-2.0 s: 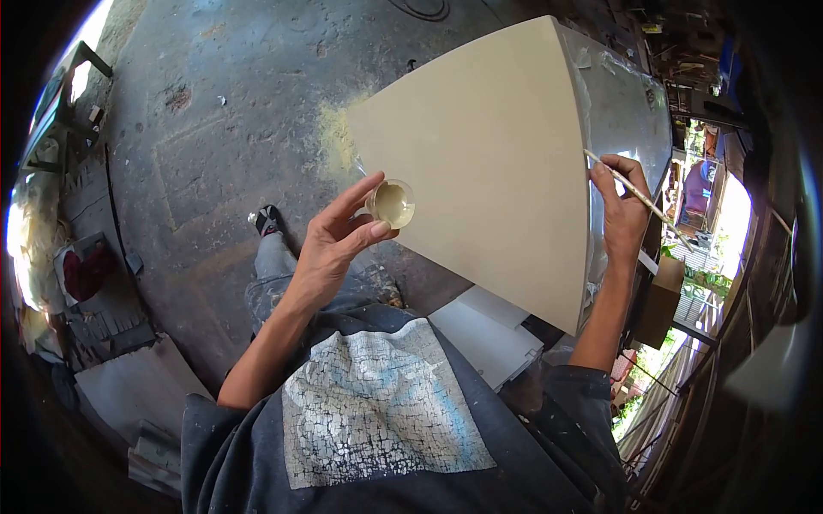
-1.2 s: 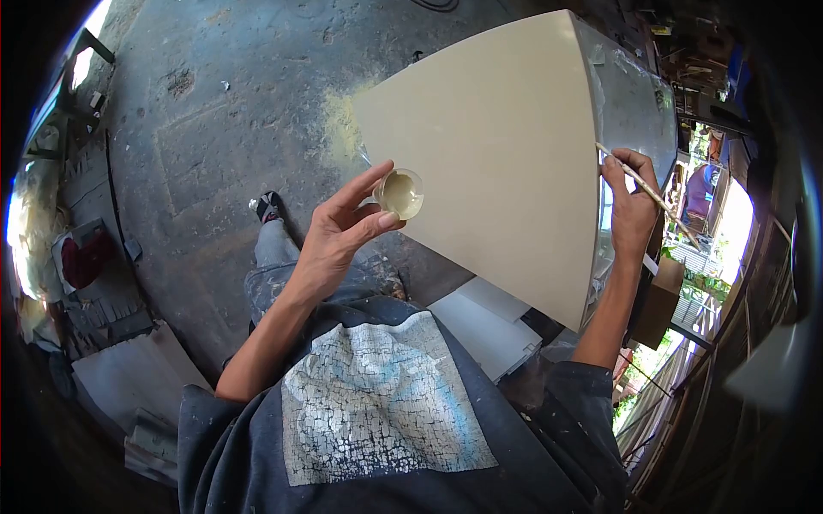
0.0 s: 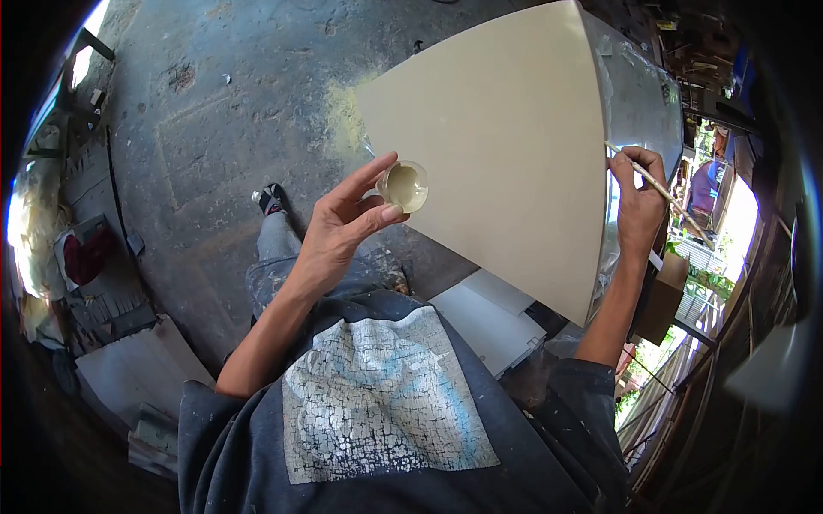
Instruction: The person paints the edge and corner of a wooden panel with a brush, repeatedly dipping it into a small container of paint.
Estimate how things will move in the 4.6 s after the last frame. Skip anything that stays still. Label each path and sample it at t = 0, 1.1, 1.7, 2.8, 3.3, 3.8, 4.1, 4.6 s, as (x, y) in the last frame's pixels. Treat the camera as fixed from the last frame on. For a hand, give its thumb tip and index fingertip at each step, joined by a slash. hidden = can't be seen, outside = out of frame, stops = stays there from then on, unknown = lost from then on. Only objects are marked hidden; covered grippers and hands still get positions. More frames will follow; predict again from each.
small clear cup of cream paint: hidden hidden (406, 189) (408, 191) (411, 192) (453, 202) stops
thin paint-stained brush: (661, 190) (659, 193) (661, 198) (660, 203) (660, 208) (571, 268) (562, 256) (551, 257)
right hand: (621, 155)/(622, 154) (619, 159)/(622, 159) (620, 161)/(622, 161) (620, 167)/(623, 168) (622, 173)/(625, 172) (516, 241)/(522, 232) (501, 234)/(514, 229) (492, 225)/(505, 223)

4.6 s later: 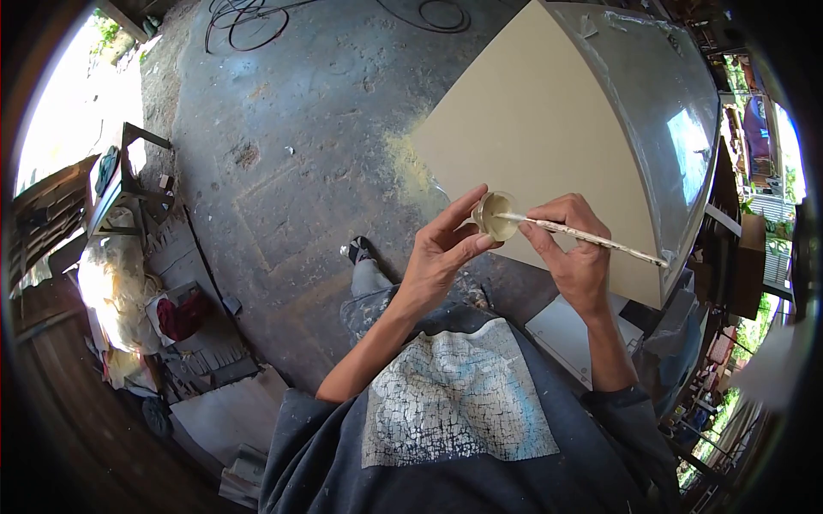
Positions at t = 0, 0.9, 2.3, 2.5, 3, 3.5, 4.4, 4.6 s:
small clear cup of cream paint: (496, 216) (490, 222) (470, 249) stops
thin paint-stained brush: (584, 236) (591, 246) (686, 156) (684, 152) stops
left hand: (488, 240)/(482, 189) (483, 242)/(478, 195) (471, 268)/(453, 232) stops
right hand: (526, 223)/(536, 218) (547, 241)/(551, 232) (640, 138)/(641, 133) (638, 138)/(640, 131) (634, 137)/(636, 130) stops

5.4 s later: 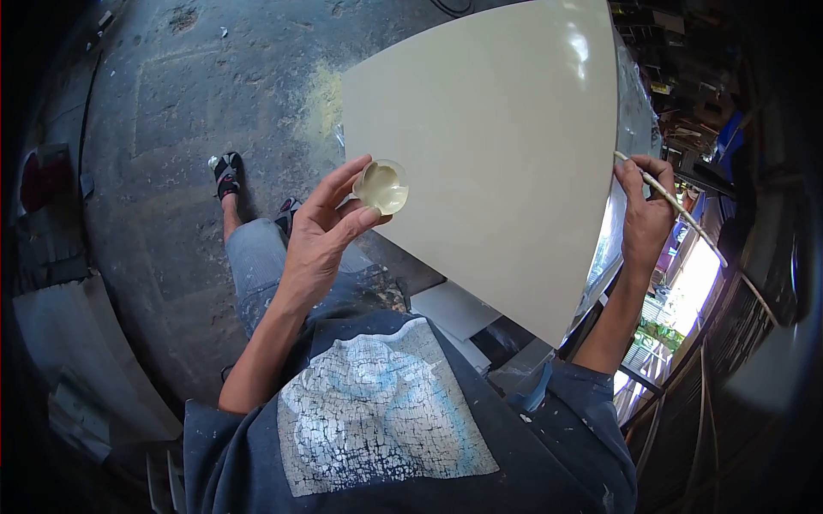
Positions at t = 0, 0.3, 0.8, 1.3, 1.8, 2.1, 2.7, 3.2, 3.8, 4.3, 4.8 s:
small clear cup of cream paint: (382, 186) (383, 186) (385, 187) (386, 187) (422, 196) (465, 210) (461, 208) (458, 205) (444, 202) (426, 202) (419, 203)
thin paint-stained brush: (675, 204) (674, 207) (675, 209) (675, 212) (661, 254) (575, 258) (571, 247) (575, 262) (667, 262) (663, 226) (663, 223)
right hand: (630, 162)/(630, 161) (630, 163)/(630, 163) (630, 167)/(630, 168) (629, 171)/(630, 173) (619, 208)/(622, 198) (497, 231)/(508, 218) (512, 235)/(526, 226) (515, 250)/(529, 236) (631, 214)/(640, 211) (629, 180)/(635, 179) (627, 175)/(633, 176)

